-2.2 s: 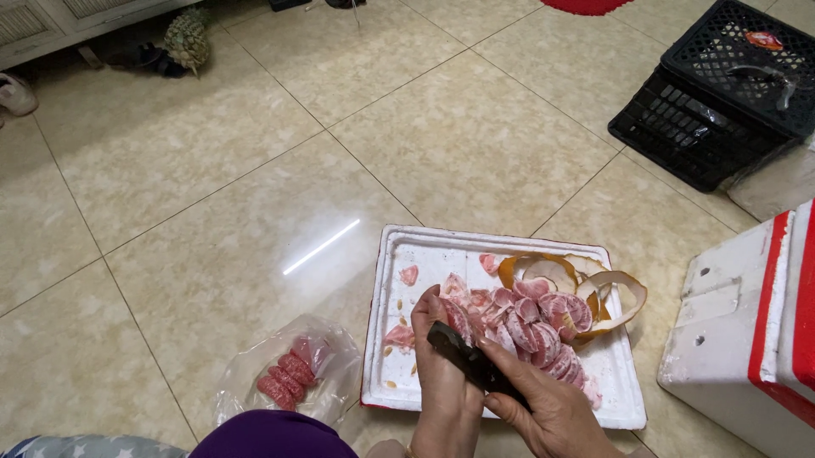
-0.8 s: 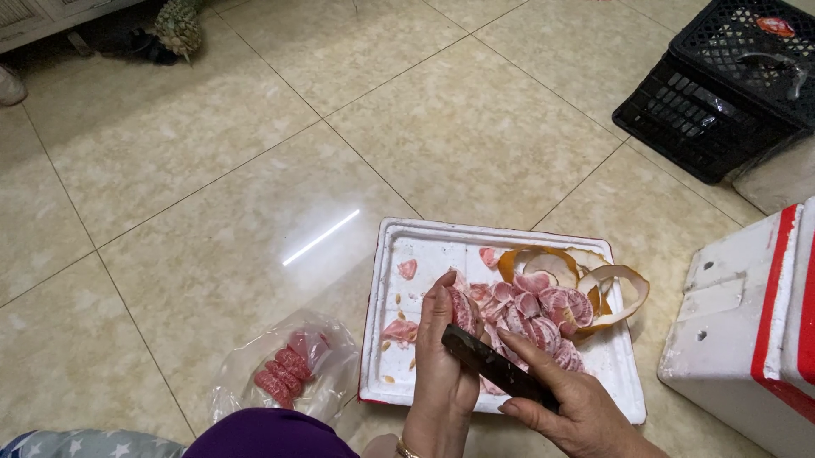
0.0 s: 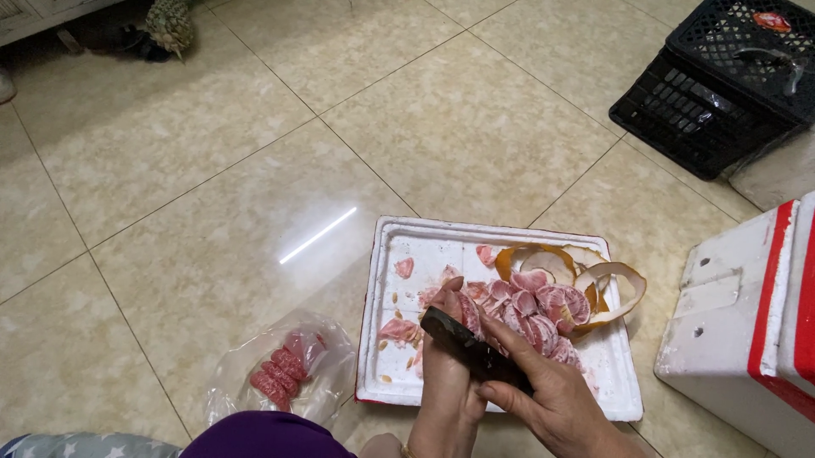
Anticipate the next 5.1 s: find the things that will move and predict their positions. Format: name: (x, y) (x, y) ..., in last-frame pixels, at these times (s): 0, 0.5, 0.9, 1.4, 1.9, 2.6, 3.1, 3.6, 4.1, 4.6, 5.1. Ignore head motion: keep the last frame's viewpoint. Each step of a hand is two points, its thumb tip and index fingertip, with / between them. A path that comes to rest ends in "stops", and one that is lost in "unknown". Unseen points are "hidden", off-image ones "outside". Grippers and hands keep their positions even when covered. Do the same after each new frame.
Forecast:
dark-bladed knife: (502, 369) (501, 368) (580, 339) (525, 383) (517, 379) (598, 356) (523, 375) (522, 377) (515, 370) (518, 358) (538, 370)
pink pomelo segment: (469, 319) (474, 323) (479, 330) (469, 317) (469, 313) (483, 334) (489, 322) (485, 317) (484, 316) (494, 345) (488, 342)
left hand: (441, 288)/(457, 282) (454, 291)/(467, 283) (464, 293)/(479, 274) (451, 286)/(471, 280) (455, 288)/(470, 278) (472, 293)/(496, 283) (472, 301)/(493, 282) (472, 305)/(488, 278) (467, 305)/(487, 283) (486, 307)/(501, 286) (470, 299)/(492, 279)
right hand: (484, 389)/(483, 320) (493, 392)/(487, 335) (569, 317)/(547, 288) (509, 405)/(511, 325) (500, 396)/(500, 320) (584, 330)/(560, 284) (508, 391)/(507, 321) (505, 393)/(500, 319) (499, 387)/(495, 317) (510, 383)/(505, 337) (541, 399)/(525, 331)

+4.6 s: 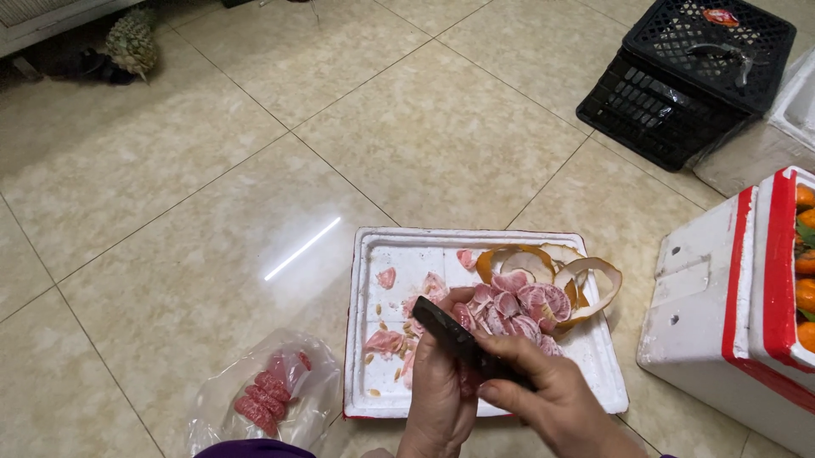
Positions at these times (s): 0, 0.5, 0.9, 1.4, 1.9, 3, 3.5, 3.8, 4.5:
dark-bladed knife: (492, 365) (511, 376) (489, 396) (482, 395) (499, 391) (522, 398) (516, 390) (528, 391) (608, 392)
pink pomelo segment: (466, 355) (461, 352) (445, 342) (432, 347) (439, 349) (457, 375) (467, 384) stops
left hand: (455, 318)/(470, 295) (439, 311)/(461, 289) (438, 320)/(435, 287) (433, 335)/(425, 297) (452, 341)/(440, 297) (464, 338)/(469, 304) (479, 345)/(461, 290) (481, 345)/(456, 286) (476, 346)/(470, 290)
right hand: (485, 392)/(478, 346) (515, 406)/(498, 337) (490, 424)/(483, 346) (480, 423)/(472, 338) (487, 421)/(477, 336) (515, 422)/(496, 344) (515, 418)/(491, 348) (529, 422)/(493, 342) (580, 355)/(554, 315)

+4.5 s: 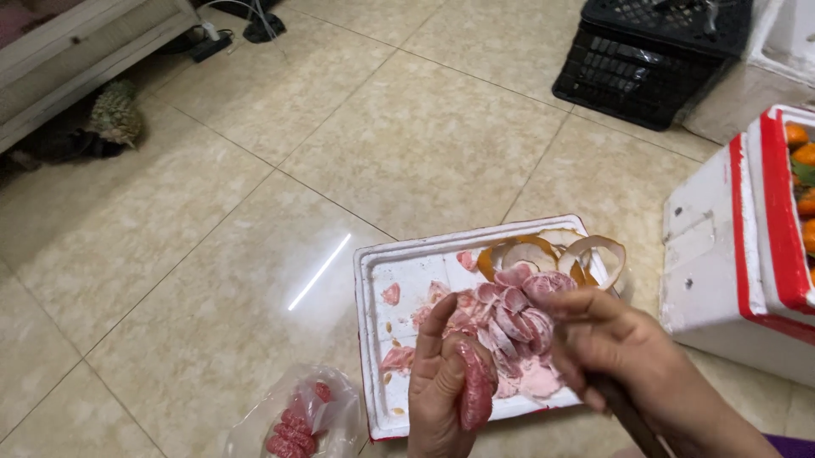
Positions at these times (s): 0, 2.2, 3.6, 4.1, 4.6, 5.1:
dark-bladed knife: (599, 378) hidden (530, 286) (549, 325) (524, 423) (514, 422)
pink pomelo segment: (475, 385) outside stops
pink pomelo segment: hidden hidden hidden (529, 353) (466, 354) (463, 361)
left hand: (461, 355)/(452, 299) (275, 453)/(279, 445) (456, 335)/(456, 317) (513, 338)/(515, 321) (457, 339)/(470, 329) (446, 341)/(453, 337)
right hand: (565, 345)/(536, 308) (510, 390)/(497, 366) (526, 293)/(528, 256) (527, 336)/(500, 278) (512, 438)/(490, 365) (505, 437)/(485, 381)

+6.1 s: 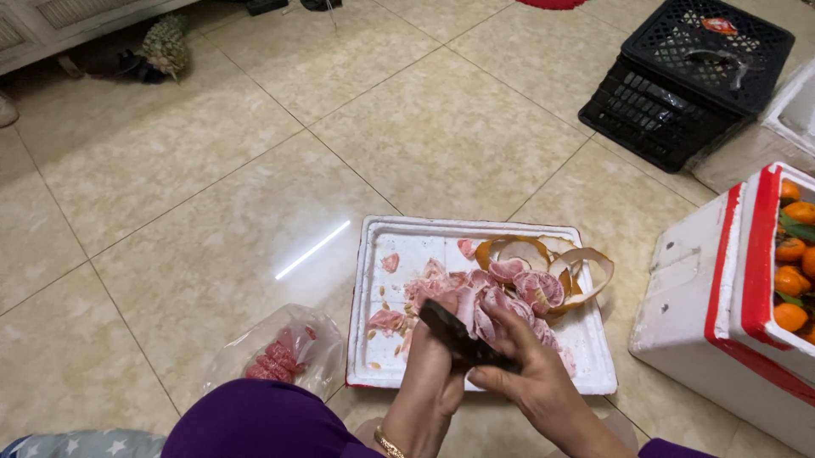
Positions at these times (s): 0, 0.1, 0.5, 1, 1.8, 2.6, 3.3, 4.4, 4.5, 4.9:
dark-bladed knife: (486, 356) (483, 354) (490, 348) (496, 340) (510, 346) (542, 329) (518, 303) (523, 314) stops
pink pomelo segment: (466, 318) (460, 315) (451, 321) (464, 330) (467, 327) (467, 327) (417, 312) (400, 315) (401, 315) (417, 315)
left hand: (452, 293)/(460, 301) (448, 291)/(455, 297) (445, 289)/(452, 297) (465, 290)/(470, 297) (462, 292)/(473, 279) (475, 300)/(474, 304) (415, 289)/(417, 295) (391, 293)/(393, 296) (394, 292)/(395, 297) (403, 287)/(411, 291)
right hand: (472, 377)/(481, 308) (471, 375)/(479, 306) (482, 367)/(488, 291) (487, 360)/(490, 292) (499, 348)/(486, 305) (544, 316)/(531, 294) (500, 297)/(511, 279) (449, 417)/(448, 417) (455, 386)/(457, 381) (454, 324)/(453, 315)

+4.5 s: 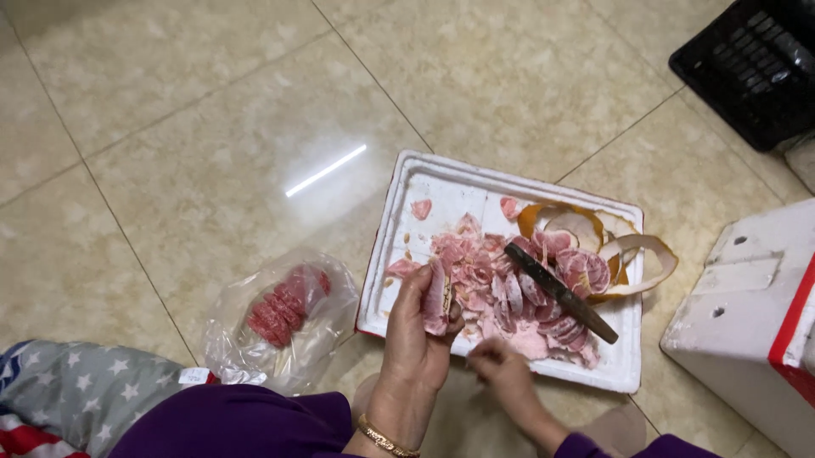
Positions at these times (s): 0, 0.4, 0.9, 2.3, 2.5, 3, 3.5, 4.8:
pink pomelo segment: (438, 296) (461, 303) (468, 321) (500, 302) (477, 308) (484, 310) (460, 304) (443, 292)
left hand: (433, 267)/(434, 274) (449, 269)/(456, 272) (456, 288)/(459, 291) (501, 304)/(512, 280) (474, 296)/(486, 274) (471, 294)/(476, 267) (426, 281)/(460, 256) (449, 274)/(440, 275)
right hand: (474, 359)/(476, 354) (498, 314)/(498, 302) (479, 343)/(483, 342) (530, 310)/(534, 327) (506, 328)/(504, 338) (493, 336)/(492, 336) (502, 331)/(501, 324) (498, 280)/(509, 291)

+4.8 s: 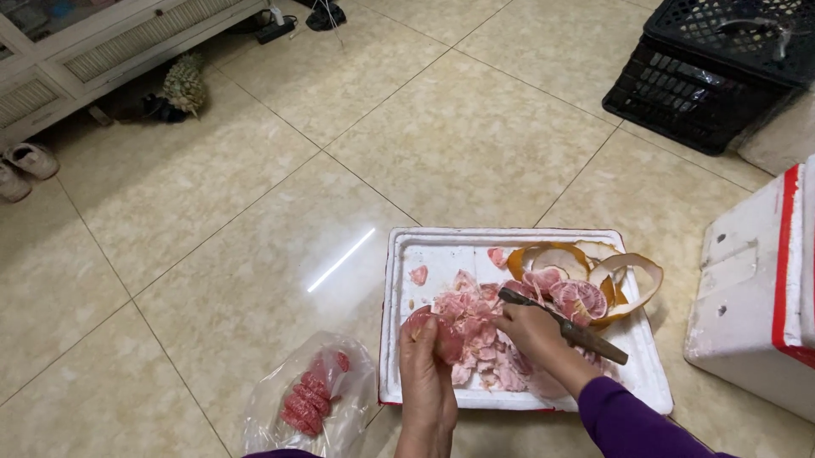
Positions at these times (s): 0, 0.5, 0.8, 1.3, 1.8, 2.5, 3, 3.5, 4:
pink pomelo segment: (433, 336) (447, 328) (457, 318) (459, 316) (465, 317) (469, 317) (473, 323) (476, 327) (477, 329)
left hand: (433, 319)/(428, 322) (442, 321)/(427, 322) (453, 321)/(439, 312) (462, 324)/(441, 315) (466, 327)/(446, 317) (470, 329)/(451, 319) (467, 327)/(454, 314) (464, 324)/(465, 304) (466, 324)/(471, 308)
right hand: (492, 320)/(505, 329) (467, 326)/(474, 313) (481, 309)/(482, 292) (480, 304)/(477, 302) (490, 306)/(484, 306) (492, 309)/(487, 304) (501, 316)/(492, 316) (495, 321)/(491, 316) (497, 316)/(490, 303)

